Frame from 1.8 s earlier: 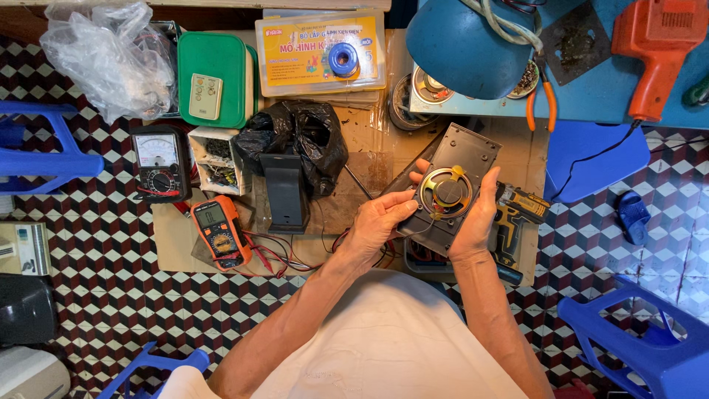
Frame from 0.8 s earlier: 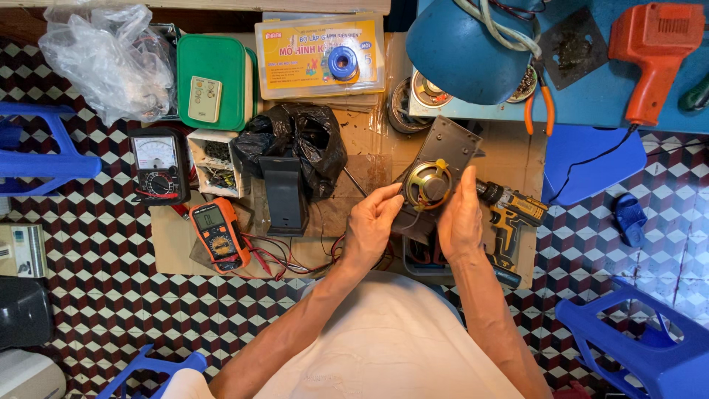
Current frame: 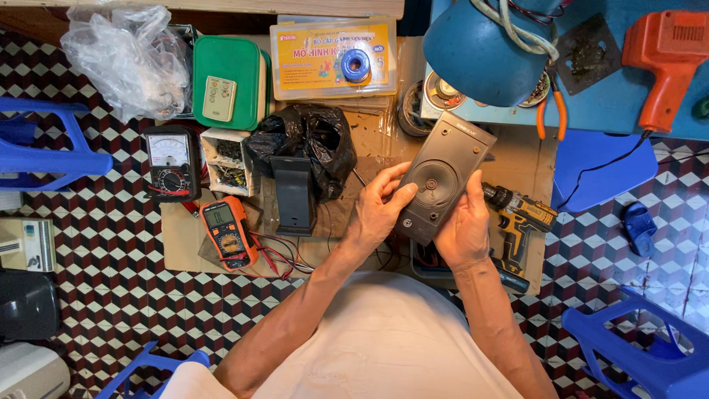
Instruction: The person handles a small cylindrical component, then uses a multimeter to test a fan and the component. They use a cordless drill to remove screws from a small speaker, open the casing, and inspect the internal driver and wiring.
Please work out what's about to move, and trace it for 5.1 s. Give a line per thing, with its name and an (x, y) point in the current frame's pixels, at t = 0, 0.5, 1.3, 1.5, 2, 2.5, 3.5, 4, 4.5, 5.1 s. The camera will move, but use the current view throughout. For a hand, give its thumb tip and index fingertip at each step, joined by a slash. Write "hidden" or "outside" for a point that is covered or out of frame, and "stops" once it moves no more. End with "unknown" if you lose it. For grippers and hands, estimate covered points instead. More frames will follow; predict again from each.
black speaker front panel with driver: (440, 178) (436, 182) (425, 186) (425, 186) (423, 187) (421, 190) stops
left hand: (414, 188)/(414, 164) (417, 195)/(414, 182) (419, 191)/(409, 186) (418, 192)/(408, 185) (411, 193)/(407, 186) (414, 195)/(405, 189) (405, 190)/(407, 196) (408, 195)/(405, 192) stops
right hand: (480, 172)/(444, 160) (475, 175)/(439, 168) (461, 174)/(428, 168) (460, 175)/(427, 168) (459, 175)/(428, 169) (456, 177)/(427, 172) (459, 177)/(432, 171) (458, 178)/(430, 174) (450, 179)/(421, 176) (456, 180)/(426, 175)

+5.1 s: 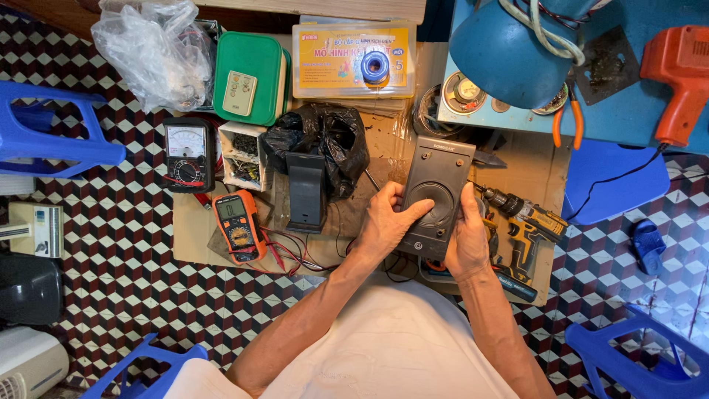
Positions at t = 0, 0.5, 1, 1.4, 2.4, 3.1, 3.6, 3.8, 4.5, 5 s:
left hand: (429, 203)/(414, 198) (423, 173)/(408, 155) (417, 170)/(414, 163) (432, 183)/(422, 162) (406, 173)/(408, 161) (415, 172)/(416, 163) stops
right hand: (471, 186)/(441, 181) (466, 190)/(438, 181) (463, 189)/(435, 186) (444, 191)/(423, 189) (435, 167)/(456, 141) (428, 168)/(450, 153) stops

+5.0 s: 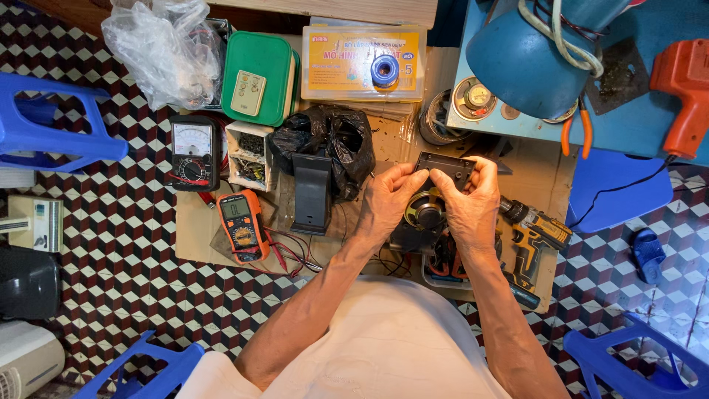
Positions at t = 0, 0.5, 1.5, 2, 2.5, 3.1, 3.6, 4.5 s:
black speaker front panel with driver: (429, 204) (405, 223) (327, 219) (320, 228) (359, 209) (423, 193) (434, 192) (436, 196)
small thin metal tool: hidden hidden hidden hidden (420, 193) (439, 168) (444, 169) (448, 173)
left hand: (422, 175)/(426, 169) (393, 189)/(399, 182) (315, 190)/(314, 182) (308, 200)/(310, 194) (355, 170)/(350, 154) (417, 161)/(430, 160) (429, 160)/(443, 154) (435, 166)/(450, 158)
right hand: (434, 172)/(458, 161) (411, 185)/(429, 178) (421, 214)/(421, 205) (381, 192)/(384, 184) (418, 207)/(418, 194) (443, 180)/(458, 161) (451, 181)/(465, 165) (454, 185)/(464, 169)

